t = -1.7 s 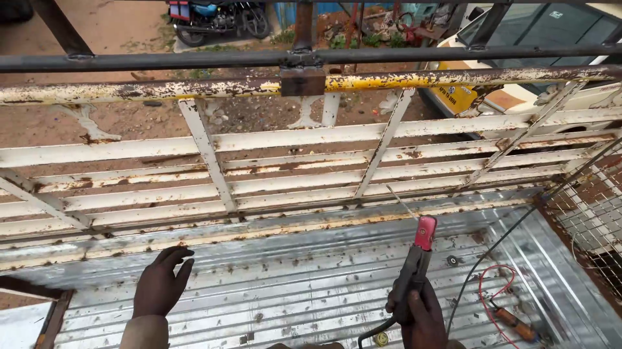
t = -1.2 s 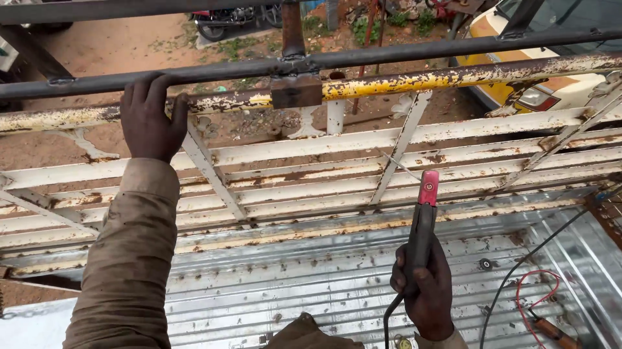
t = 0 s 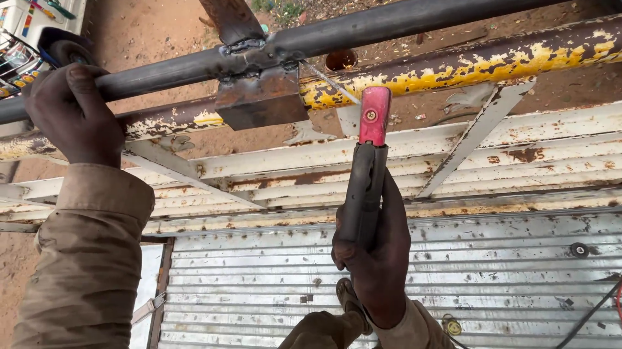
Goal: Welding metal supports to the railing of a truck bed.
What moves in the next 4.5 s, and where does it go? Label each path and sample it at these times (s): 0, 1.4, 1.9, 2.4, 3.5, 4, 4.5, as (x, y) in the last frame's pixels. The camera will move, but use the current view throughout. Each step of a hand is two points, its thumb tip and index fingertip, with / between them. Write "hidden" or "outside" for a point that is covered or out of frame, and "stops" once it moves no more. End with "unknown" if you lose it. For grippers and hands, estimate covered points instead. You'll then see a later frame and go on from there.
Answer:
red and black welding electrode holder with rod: (366, 174) (348, 181) (357, 181) (346, 180) (353, 177) (376, 184) (354, 176)
right hand: (338, 245)/(376, 165) (310, 250)/(363, 171) (314, 245)/(375, 175) (305, 251)/(362, 171) (320, 251)/(370, 171) (333, 254)/(384, 179) (324, 249)/(370, 169)

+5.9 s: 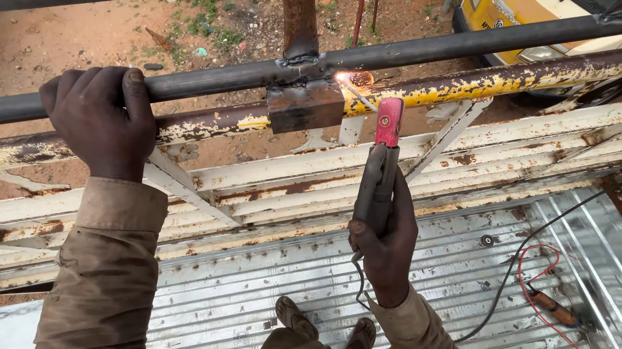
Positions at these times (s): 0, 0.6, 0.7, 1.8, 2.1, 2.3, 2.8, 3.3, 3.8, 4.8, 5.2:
red and black welding electrode holder with rod: (379, 173) (417, 170) (422, 177) (384, 165) (357, 175) (383, 182) (356, 170) (352, 169) (310, 227) (261, 174) (266, 183)
left hand: (129, 89)/(132, 97) (124, 85)/(131, 90) (124, 88)/(131, 90) (126, 85)/(131, 88) (138, 87)/(138, 93) (143, 88)/(138, 90) (149, 95)/(132, 89) (153, 84)/(131, 83) (107, 87)/(95, 94) (97, 93)/(73, 86) (94, 102)/(75, 86)
right hand: (354, 222)/(389, 165) (374, 227)/(424, 165) (377, 228)/(430, 165) (353, 220)/(400, 159) (330, 223)/(383, 165) (330, 226)/(402, 175) (310, 218)/(375, 169) (305, 215)/(371, 164) (306, 263)/(336, 213) (272, 225)/(268, 179) (275, 236)/(272, 190)

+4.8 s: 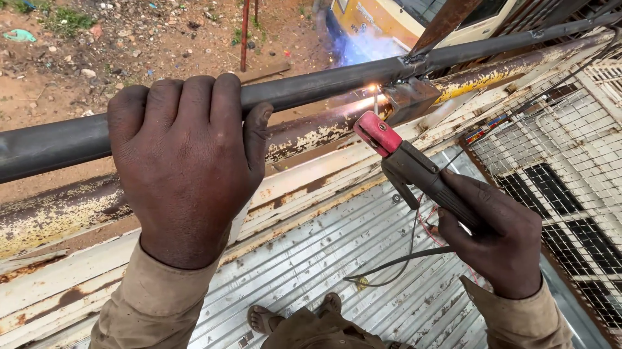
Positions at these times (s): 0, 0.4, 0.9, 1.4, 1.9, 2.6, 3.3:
left hand: (261, 105)/(219, 97) (254, 116)/(220, 97) stops

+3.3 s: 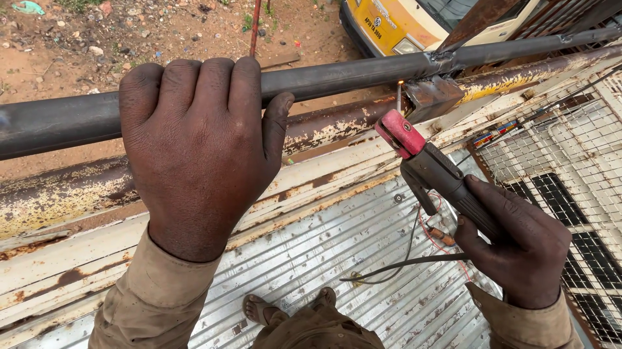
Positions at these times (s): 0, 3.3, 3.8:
red and black welding electrode holder with rod: (438, 172) (522, 131) (498, 120)
right hand: (465, 219)/(478, 177) (552, 158)/(526, 136) (527, 147)/(503, 130)

